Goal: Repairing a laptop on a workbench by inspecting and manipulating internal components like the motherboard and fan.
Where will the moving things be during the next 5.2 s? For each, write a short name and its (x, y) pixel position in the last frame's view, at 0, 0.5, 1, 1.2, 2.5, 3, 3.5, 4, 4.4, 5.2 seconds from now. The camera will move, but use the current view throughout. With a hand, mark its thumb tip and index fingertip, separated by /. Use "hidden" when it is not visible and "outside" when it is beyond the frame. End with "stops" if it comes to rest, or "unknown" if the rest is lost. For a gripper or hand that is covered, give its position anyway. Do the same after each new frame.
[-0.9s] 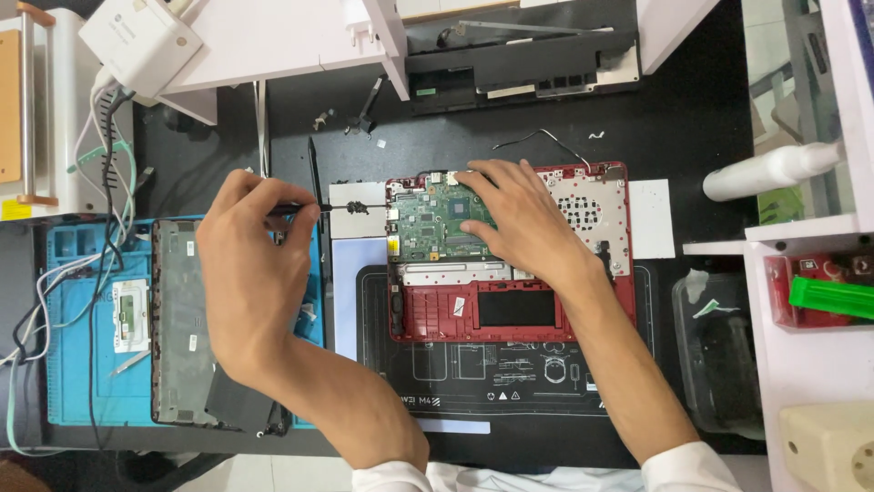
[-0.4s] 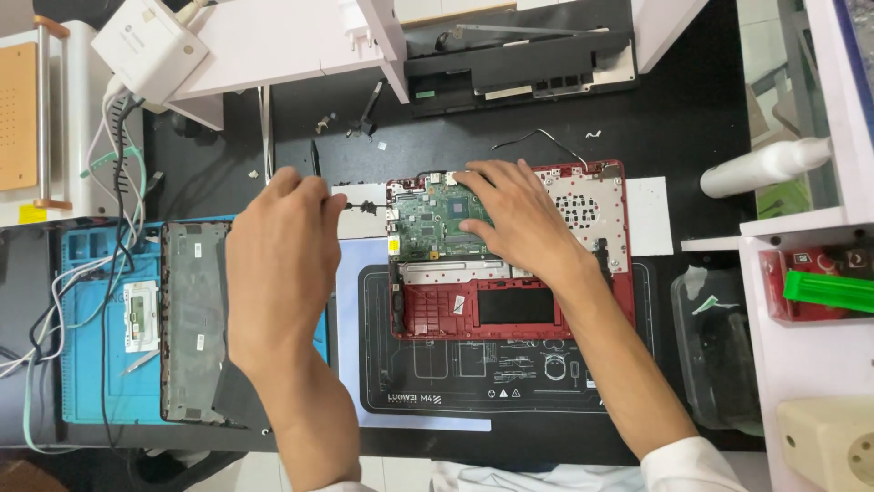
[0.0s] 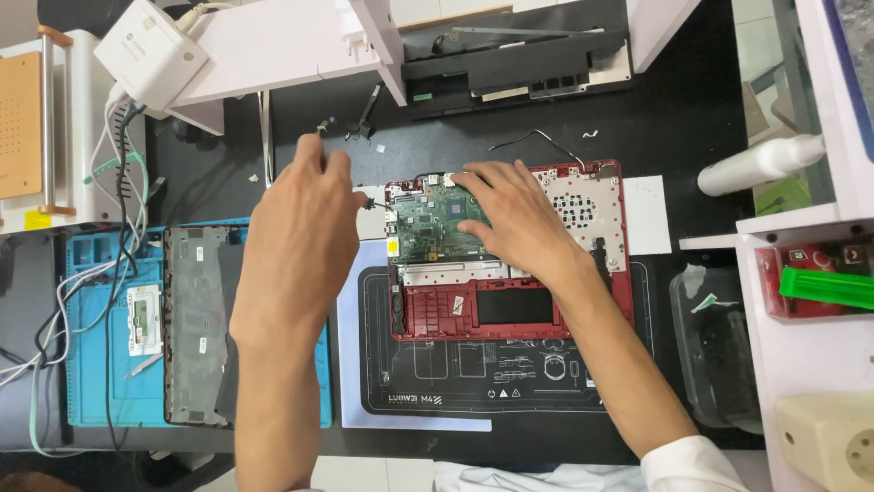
black precision screwdriver: (363, 201) (370, 196) (362, 192) (357, 192) (370, 196) (362, 199) (359, 197) (367, 201) (350, 190) (337, 189)
left hand: (349, 193)/(346, 184) (363, 197)/(332, 194) (330, 190)/(339, 188) (350, 181)/(327, 193) (344, 203)/(362, 177) (346, 192)/(325, 200) (354, 194)/(314, 201) (338, 203)/(341, 197) (348, 184)/(324, 185) (335, 185)/(315, 181)
right hand: (464, 228)/(458, 175) (463, 228)/(457, 175) (463, 229)/(458, 176) (462, 230)/(457, 176) (463, 230)/(458, 177) (463, 231)/(457, 177) (463, 231)/(458, 177) (463, 231)/(456, 178) (419, 264)/(410, 219) (424, 260)/(412, 216)

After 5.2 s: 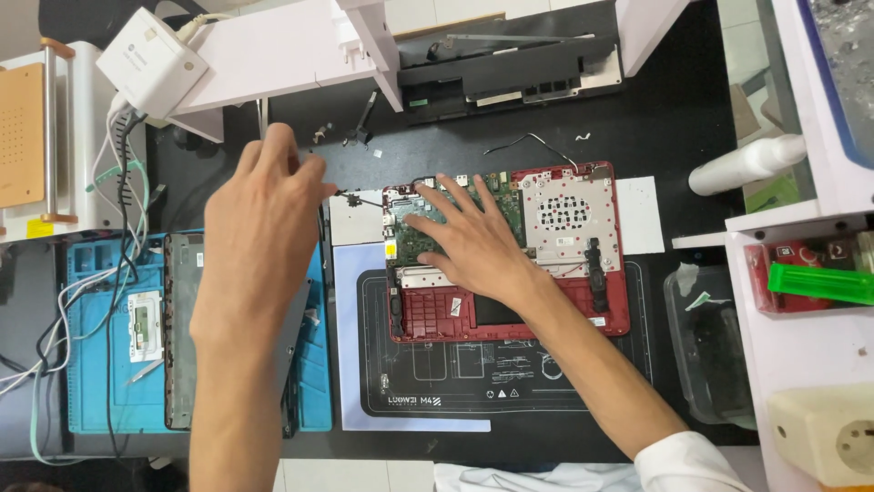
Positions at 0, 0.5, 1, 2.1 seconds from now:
black precision screwdriver: (336, 193) (370, 181) (415, 172) (456, 166)
left hand: (334, 190)/(315, 186) (339, 174)/(326, 176) (387, 162)/(376, 169) (423, 159)/(410, 168)
right hand: (422, 263)/(409, 220) (504, 189)/(507, 144) (546, 155)/(551, 140) (545, 166)/(547, 145)

